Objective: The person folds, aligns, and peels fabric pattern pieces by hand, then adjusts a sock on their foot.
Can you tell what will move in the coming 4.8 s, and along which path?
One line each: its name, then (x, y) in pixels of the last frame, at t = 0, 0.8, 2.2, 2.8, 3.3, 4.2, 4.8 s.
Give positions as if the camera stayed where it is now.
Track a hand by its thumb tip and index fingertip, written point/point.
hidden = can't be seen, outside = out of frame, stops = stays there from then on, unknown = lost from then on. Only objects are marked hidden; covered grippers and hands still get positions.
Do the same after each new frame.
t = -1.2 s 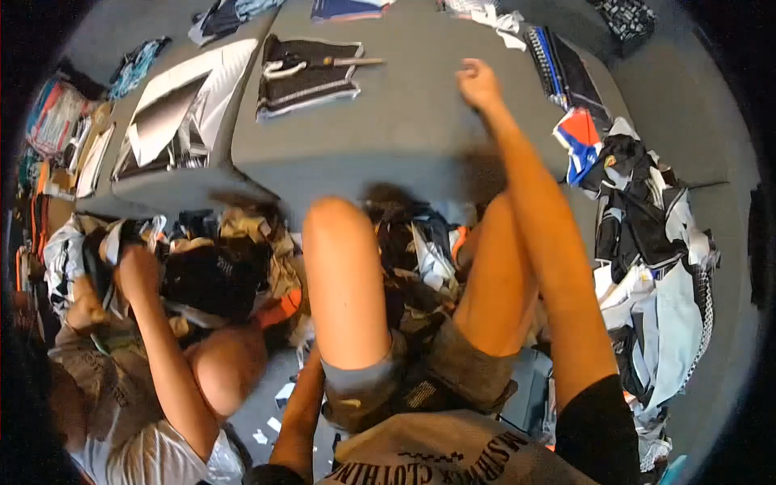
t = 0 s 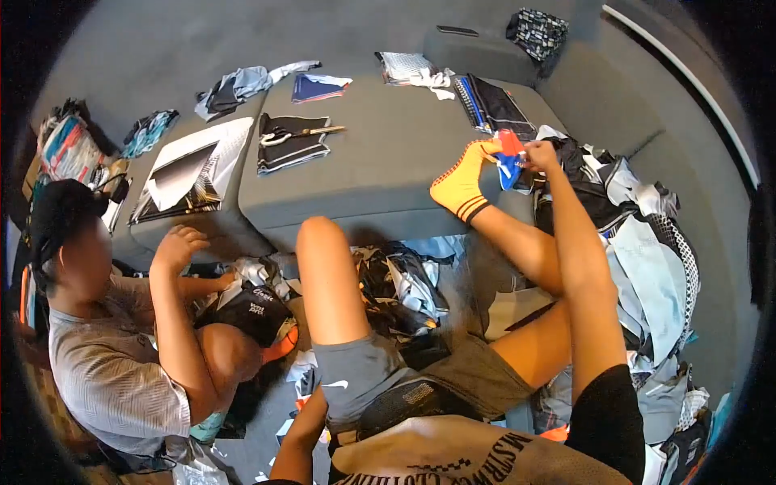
left hand: (338, 380)/(348, 376) (330, 293)/(311, 278) (330, 250)/(276, 236) (319, 239)/(290, 248) (364, 264)/(352, 272) (381, 305)/(390, 313) (387, 302)/(399, 310)
right hand: (527, 149)/(523, 153) (479, 158)/(475, 154) (475, 167)/(471, 165) (475, 160)/(474, 160) (478, 161)/(476, 159) (474, 164)/(475, 156) (477, 168)/(476, 163)

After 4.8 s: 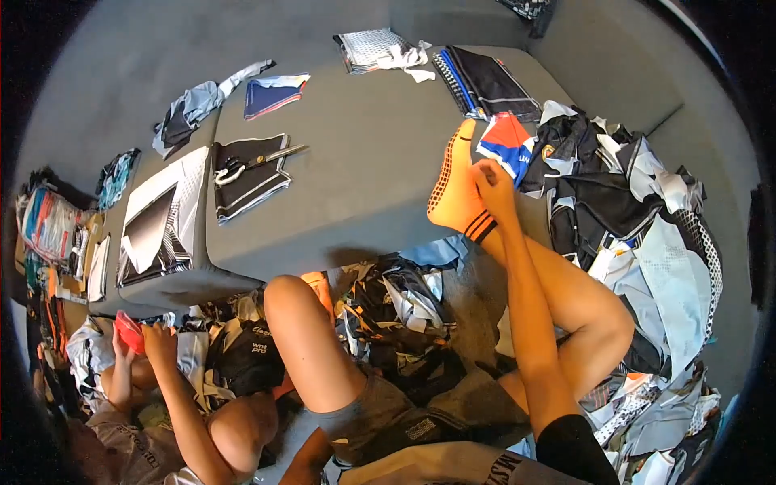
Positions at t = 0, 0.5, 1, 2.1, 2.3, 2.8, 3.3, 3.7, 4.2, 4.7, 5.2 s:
left hand: (382, 365)/(397, 368) (389, 376)/(407, 378) (394, 379)/(416, 380) (370, 381)/(403, 371) (370, 381)/(401, 368) (367, 359)/(398, 348) (348, 319)/(377, 294) (360, 342)/(383, 334) (378, 330)/(398, 335) (376, 313)/(385, 318) (219, 352)/(234, 349)
right hand: (474, 176)/(473, 168) (480, 181)/(472, 166) (479, 182)/(471, 164) (485, 161)/(469, 151) (484, 158)/(467, 148) (480, 154)/(461, 143) (477, 153)/(463, 144) (483, 154)/(469, 142) (487, 170)/(481, 155) (487, 171)/(483, 168) (472, 175)/(472, 166)

